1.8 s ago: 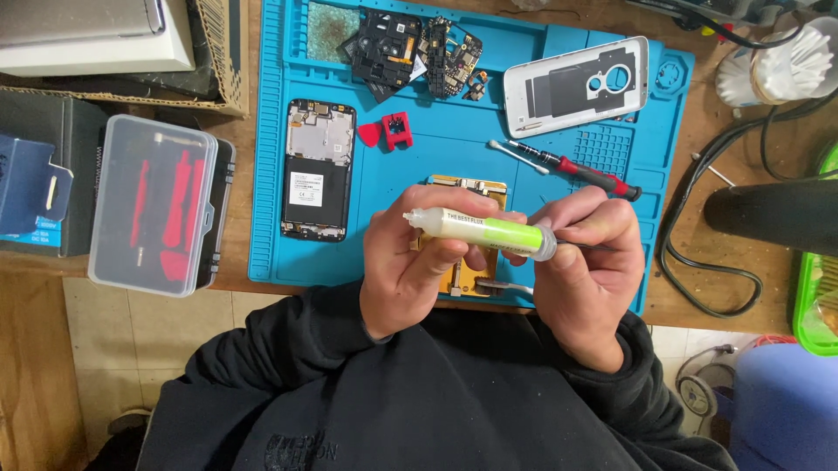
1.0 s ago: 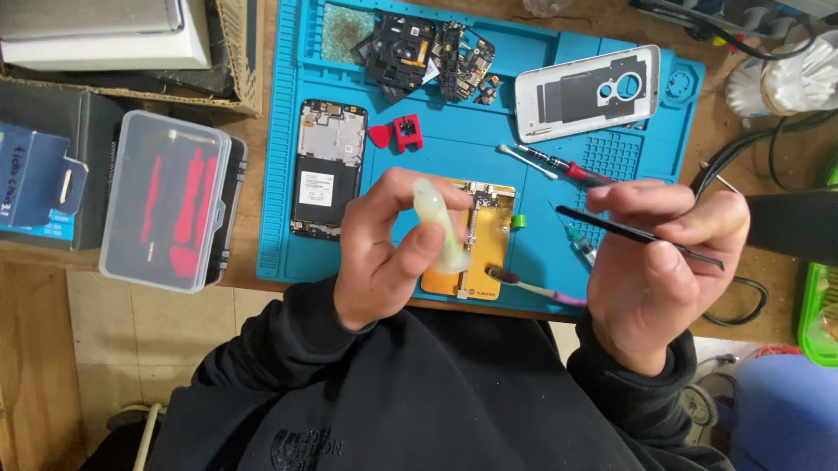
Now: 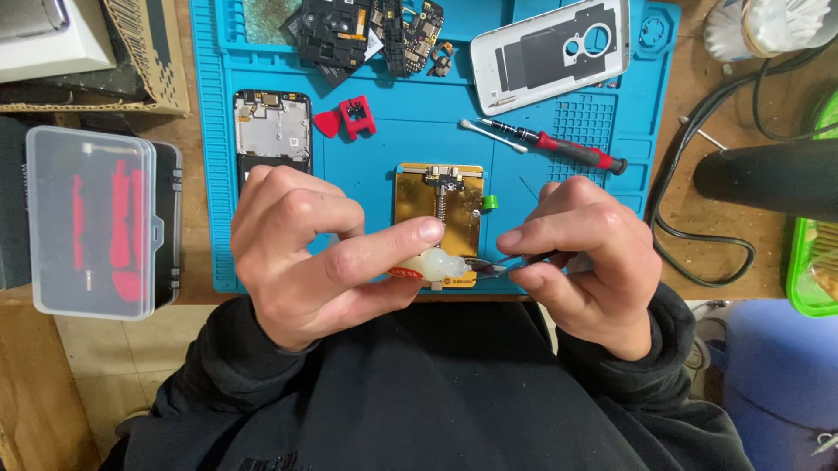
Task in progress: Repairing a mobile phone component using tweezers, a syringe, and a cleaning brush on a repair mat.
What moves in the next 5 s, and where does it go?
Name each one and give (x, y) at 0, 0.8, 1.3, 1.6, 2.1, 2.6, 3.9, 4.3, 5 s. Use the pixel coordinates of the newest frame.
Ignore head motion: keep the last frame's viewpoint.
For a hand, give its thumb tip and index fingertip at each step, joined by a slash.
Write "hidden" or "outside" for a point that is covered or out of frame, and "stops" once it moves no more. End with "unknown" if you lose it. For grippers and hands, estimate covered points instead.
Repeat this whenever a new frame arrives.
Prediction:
flux syringe with green label: (412, 267) (413, 263) (410, 262) (410, 260) (369, 225) (364, 209) stops
black curved tweezers: (526, 260) (521, 257) (521, 253) (520, 253) (514, 221) (510, 200) (504, 204) (507, 206) (525, 205)
left hand: (437, 266)/(429, 222) (436, 265)/(426, 224) (430, 273)/(425, 223) (431, 268)/(424, 221) (403, 222)/(388, 187) (395, 207)/(383, 176) stops
right hand: (521, 273)/(518, 240) (512, 265)/(510, 239) (512, 262)/(506, 237) (511, 264)/(503, 239) (544, 235)/(515, 214) (494, 205)/(507, 188) (483, 208)/(497, 192) (488, 212)/(502, 193) (523, 210)/(524, 202)

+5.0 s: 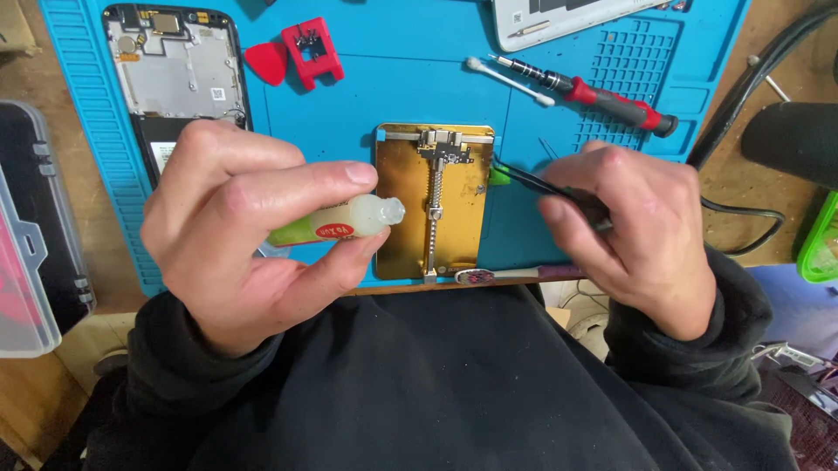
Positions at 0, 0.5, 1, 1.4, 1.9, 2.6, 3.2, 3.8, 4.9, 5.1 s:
black curved tweezers: (553, 188) (603, 193) (648, 206) (613, 189) (550, 195) (541, 191) (529, 206) (524, 202) (528, 191) (533, 192)
left hand: (384, 213)/(358, 176) (376, 226)/(354, 178) (369, 223)/(349, 180) (376, 231)/(355, 184) (385, 232)/(369, 185) (384, 229)/(370, 184) (384, 229)/(370, 185) (385, 238)/(370, 184) stops
right hand: (551, 197)/(550, 181) (578, 185)/(622, 193) (632, 210)/(692, 201) (589, 187)/(602, 181) (528, 187)/(557, 195) (520, 184)/(547, 189) (507, 191)/(520, 199) (504, 189)/(509, 192) (513, 178)/(525, 181) (522, 177)/(533, 183)

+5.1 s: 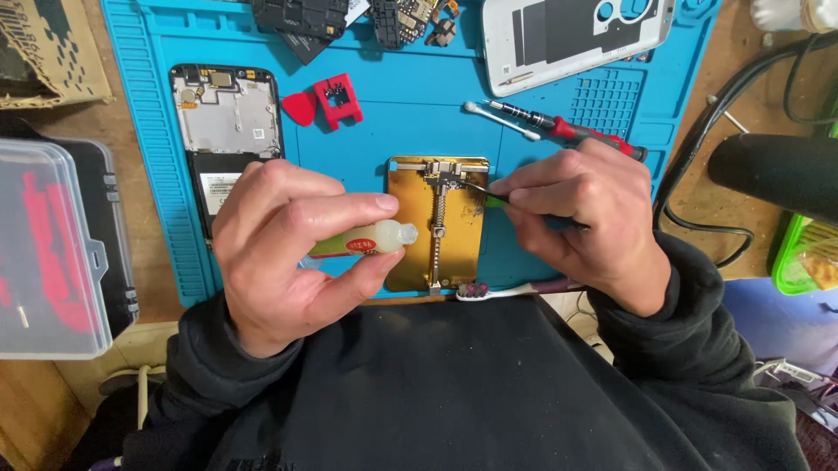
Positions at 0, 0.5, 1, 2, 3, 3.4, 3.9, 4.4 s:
black curved tweezers: (521, 208) (523, 208) (525, 213) (502, 222) (498, 217) (516, 220) stops
right hand: (512, 196)/(521, 200) (511, 199)/(521, 202) (510, 204)/(521, 208) (496, 210)/(497, 214) (504, 210)/(498, 214) (508, 213)/(511, 214) stops

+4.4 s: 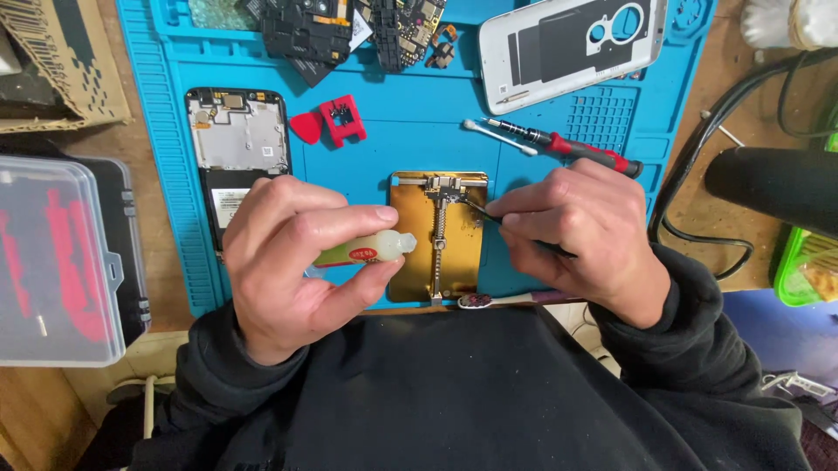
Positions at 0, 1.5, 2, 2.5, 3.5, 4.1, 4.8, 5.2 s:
black curved tweezers: (519, 229) (513, 225) (514, 225) (499, 224) (497, 229) (492, 230) (518, 227) (522, 228)
right hand: (506, 220)/(514, 224) (505, 219)/(516, 220) (501, 218)/(511, 221) (494, 216)/(495, 218) (495, 220)/(494, 224) (487, 231)/(496, 239) (509, 222)/(515, 224) (510, 221)/(517, 221)

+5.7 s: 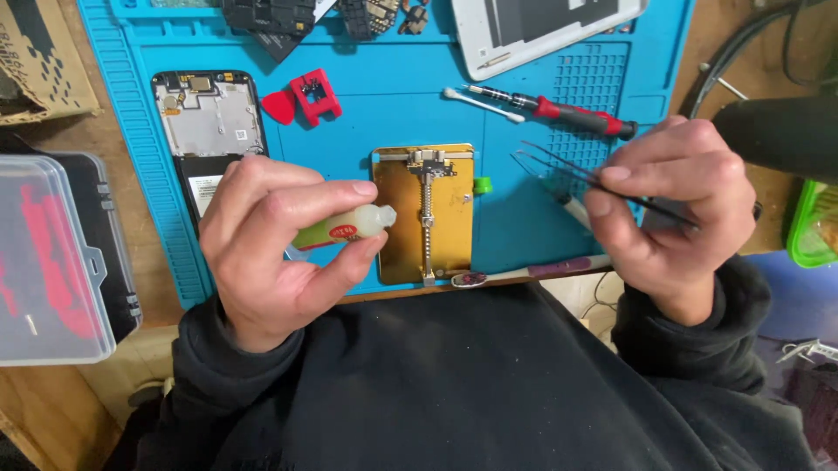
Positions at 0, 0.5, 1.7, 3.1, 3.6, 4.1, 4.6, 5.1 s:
flux syringe with green label: (342, 229) (367, 212) (358, 211) (378, 226) (382, 235) (388, 232) (393, 230) (401, 239)
black curved tweezers: (609, 187) (604, 233) (540, 227) hidden hidden hidden hidden hidden
green syringe cap: (482, 186) (482, 186) (482, 186) (482, 170) (471, 221) (453, 234) (445, 229) (447, 242)
left hand: (380, 226)/(361, 188) (417, 228)/(396, 197) (408, 233)/(386, 195) (415, 256)/(400, 219) (418, 265)/(409, 226) (420, 259)/(412, 225) (419, 276)/(417, 221) (427, 270)/(421, 230)
right hand: (592, 189)/(621, 178) (594, 249)/(605, 242) (554, 231)/(581, 225) (468, 179)/(523, 173) (484, 256)/(464, 215) (459, 269)/(448, 227) (447, 265)/(463, 234) (451, 283)/(482, 257)

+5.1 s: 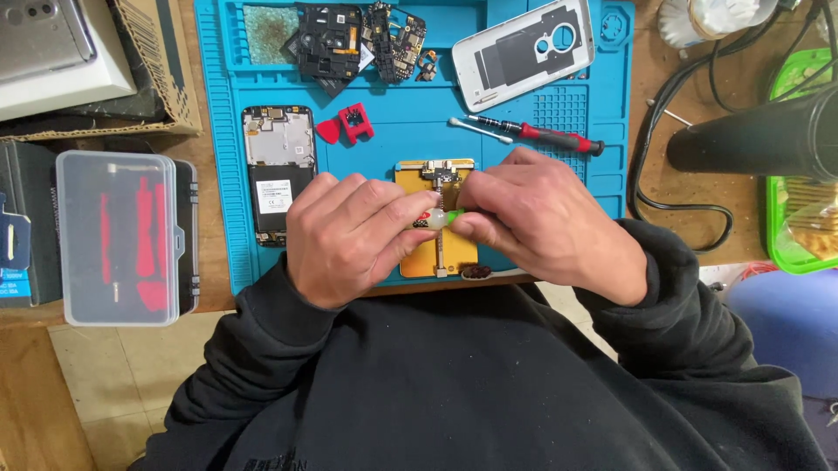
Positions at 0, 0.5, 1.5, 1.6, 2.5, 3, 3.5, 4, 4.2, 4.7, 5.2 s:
flux syringe with green label: (418, 220) (425, 225) (461, 162) (484, 98) (438, 61) stops
green syringe cap: (454, 217) (464, 226) (510, 170) (515, 134) (443, 111) stops
clear bottle with blue flip cap: hidden hidden outside outside outside outside (625, 38) (596, 259) (609, 262) (691, 232) (717, 220)
left hand: (438, 225)/(433, 195) (445, 233)/(442, 202) (437, 203)/(430, 160) (429, 200)/(423, 161) (430, 218)/(435, 196) (432, 225)/(438, 209) (444, 224)/(449, 207) (570, 272)/(572, 221) (601, 262)/(600, 217) (536, 225)/(536, 195) (550, 195)/(532, 219)
right hand: (457, 227)/(482, 221) (461, 238)/(479, 212) (485, 175)/(524, 174) (486, 140)/(535, 138) outside outside (595, 62)/outside (596, 309)/(580, 224) (592, 325)/(574, 233) (716, 275)/(653, 191) (753, 234)/(687, 180)

